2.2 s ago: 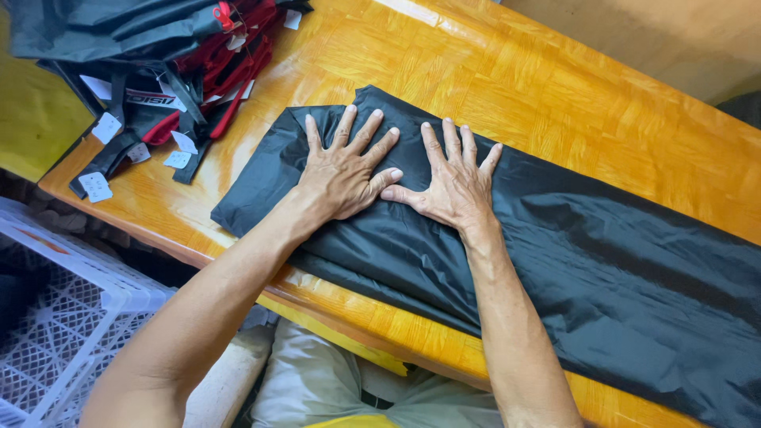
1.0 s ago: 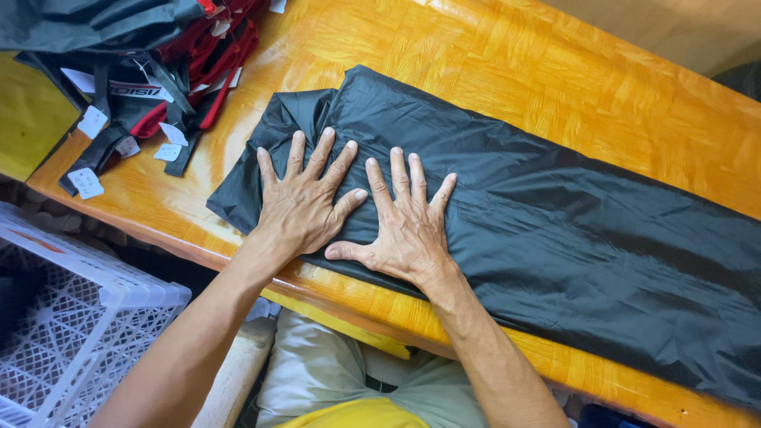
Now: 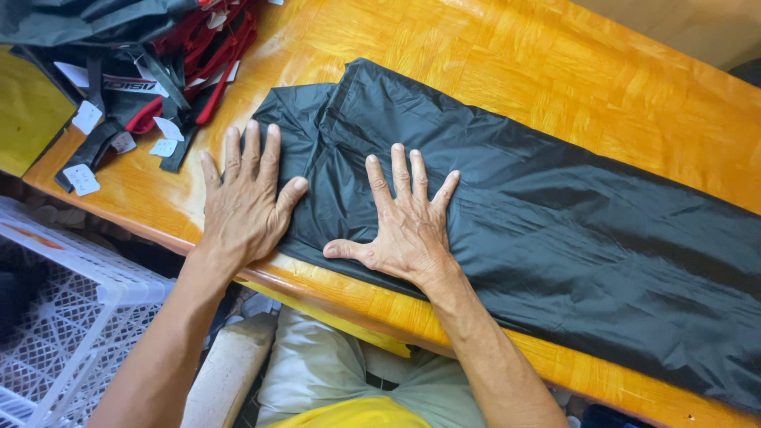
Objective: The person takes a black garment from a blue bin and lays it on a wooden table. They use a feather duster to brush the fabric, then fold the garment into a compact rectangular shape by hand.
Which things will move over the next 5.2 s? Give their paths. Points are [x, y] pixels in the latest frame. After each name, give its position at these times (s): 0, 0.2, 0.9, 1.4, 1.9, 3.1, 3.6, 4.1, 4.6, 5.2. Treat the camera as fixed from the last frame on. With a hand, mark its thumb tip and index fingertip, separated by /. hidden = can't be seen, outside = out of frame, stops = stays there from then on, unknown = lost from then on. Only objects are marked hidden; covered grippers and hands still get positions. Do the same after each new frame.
black garment with red patch and reflective stripe: [529, 235] [526, 234] [533, 237] [526, 239] [505, 225] [499, 215] [455, 205] [467, 217] [485, 206] [491, 211]
left hand: [307, 186]/[277, 133] [221, 163]/[204, 136] [220, 210]/[208, 169] [218, 201]/[211, 180] [394, 167]/[405, 132] [391, 183]/[398, 127] [362, 172]/[373, 117] [488, 208]/[503, 155] [508, 237]/[531, 184] [509, 246]/[531, 184]
right hand: [325, 262]/[372, 168] [326, 261]/[374, 167] [327, 258]/[375, 165] [326, 257]/[376, 165] [328, 253]/[381, 159] [464, 295]/[460, 288] [503, 241]/[545, 195] [517, 237]/[563, 194] [571, 253]/[611, 218] [666, 327]/[709, 298]

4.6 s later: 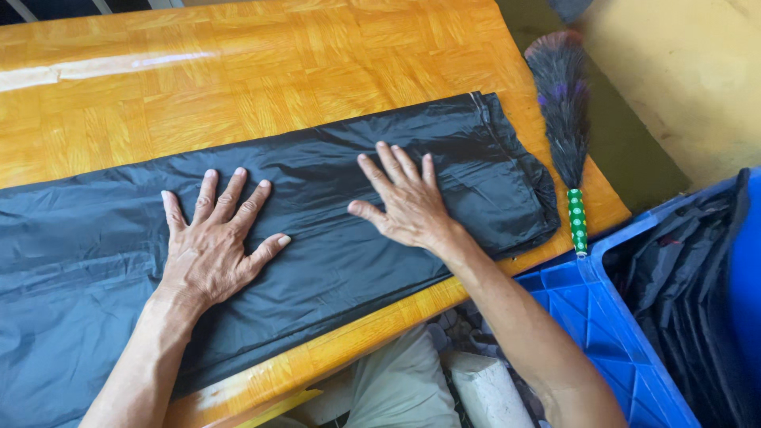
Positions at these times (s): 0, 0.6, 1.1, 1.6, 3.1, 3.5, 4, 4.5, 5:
black garment with red patch and reflective stripe: [250, 238] [256, 239] [244, 245] [227, 257] [244, 300] [245, 277] [248, 281] [255, 271] [260, 273]
left hand: [286, 249]/[270, 191] [293, 256]/[272, 190] [295, 253]/[273, 189] [274, 235]/[256, 189] [317, 312]/[292, 281] [323, 326]/[294, 290] [250, 338]/[229, 290] [144, 364]/[116, 340] [228, 315]/[238, 270]
right hand: [353, 215]/[362, 164] [453, 214]/[465, 169] [452, 211]/[480, 166] [259, 162]/[243, 131] [305, 317]/[291, 315] [309, 292]/[293, 288] [304, 299]/[269, 278] [303, 300]/[258, 282] [301, 301]/[263, 282]

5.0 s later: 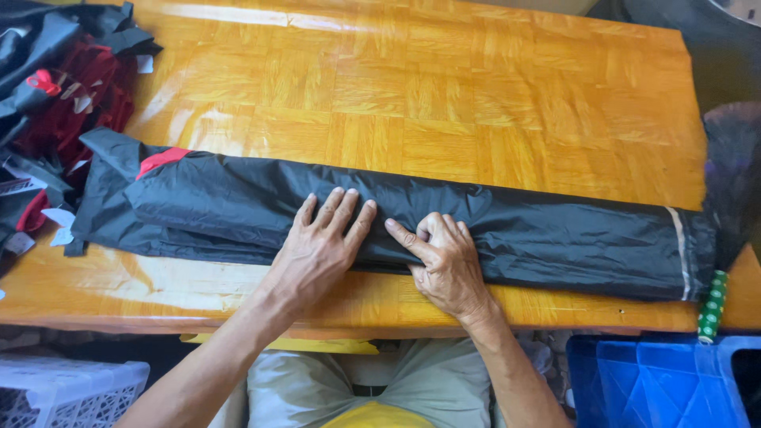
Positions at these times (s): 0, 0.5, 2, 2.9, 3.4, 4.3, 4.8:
black garment with red patch and reflective stripe: [386, 222] [356, 219] [388, 224] [368, 225] [360, 225] [357, 225] [369, 224]
left hand: [349, 246]/[372, 212] [338, 245]/[369, 208] [393, 234]/[369, 187] [294, 206]/[282, 173] [263, 207]/[257, 172] [226, 192]/[205, 158] [205, 183]/[185, 150]
right hand: [407, 261]/[387, 230] [396, 270]/[416, 251] [393, 242]/[407, 189] [314, 224]/[315, 186] [265, 217]/[272, 179] [208, 203]/[218, 166] [206, 222]/[208, 179]

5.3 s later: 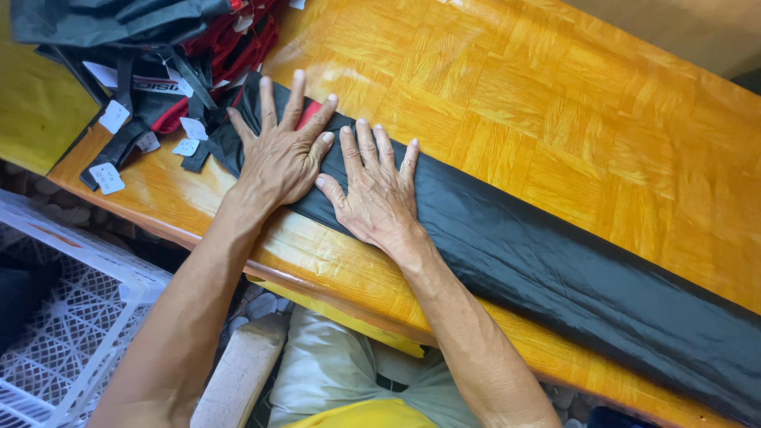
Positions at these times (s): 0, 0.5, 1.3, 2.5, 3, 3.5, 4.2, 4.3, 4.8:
black garment with red patch and reflective stripe: [476, 235] [474, 239] [480, 235] [509, 253] [499, 244] [485, 240] [509, 245] [503, 246] [505, 250]
left hand: [333, 143]/[336, 106] [331, 141]/[337, 113] [523, 266]/[515, 202] [544, 335]/[575, 250] [541, 299]/[563, 240] [626, 331]/[643, 287] [663, 355]/[689, 312] [656, 354]/[678, 312] [678, 356]/[692, 314]
right hand: [320, 186]/[346, 136] [411, 231]/[438, 177] [476, 263]/[521, 204] [576, 283]/[620, 242] [640, 300]/[695, 273] [642, 299]/[693, 273] [722, 396]/outside [713, 383]/[740, 400] [754, 372]/outside

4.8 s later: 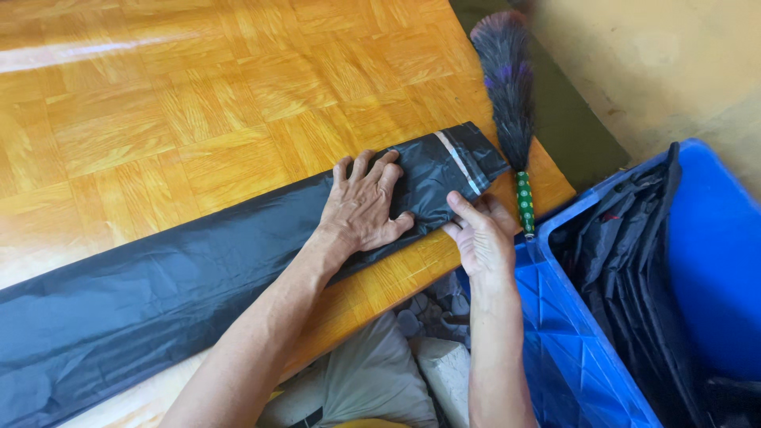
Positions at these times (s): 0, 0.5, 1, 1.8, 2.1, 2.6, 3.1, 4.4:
black garment with red patch and reflective stripe: [226, 271] [218, 274] [185, 293] [184, 287] [224, 274] [226, 273] [194, 285] [220, 272]
left hand: [411, 226]/[398, 187] [411, 225]/[404, 184] [342, 145]/[364, 133] [323, 131]/[359, 127] [401, 191]/[400, 157] [401, 184]/[409, 166] [378, 108]/[389, 140] [437, 232]/[407, 167]
right hand: [448, 198]/[471, 186] [420, 191]/[443, 172] [408, 222]/[383, 189] [407, 223]/[458, 160] [438, 189]/[457, 172] [433, 215]/[441, 202] [425, 242]/[410, 183] [534, 136]/[456, 132]

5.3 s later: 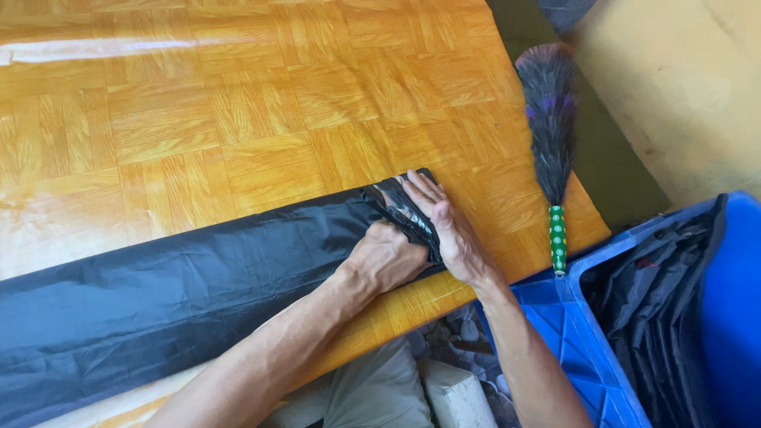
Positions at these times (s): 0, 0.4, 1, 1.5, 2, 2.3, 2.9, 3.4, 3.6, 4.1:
black garment with red patch and reflective stripe: [208, 288] [214, 289] [210, 291] [210, 287] [213, 284] [199, 292] [183, 299] [175, 304] [171, 303] [187, 299]
left hand: [433, 260]/[411, 266] [457, 283]/[434, 273] [422, 246]/[408, 218] [415, 247]/[414, 209] [417, 245]/[410, 213] [414, 249]/[410, 214] [390, 251]/[378, 204] [374, 263]/[373, 219] [371, 263]/[370, 221] [367, 263]/[367, 220]
right hand: [441, 214]/[401, 190] [406, 225]/[394, 194] [459, 182]/[431, 170] [422, 208]/[413, 179] [420, 173]/[404, 164] [417, 200]/[416, 174] [401, 224]/[400, 191] [399, 224]/[403, 187] [416, 232]/[452, 190] [437, 234]/[487, 211]

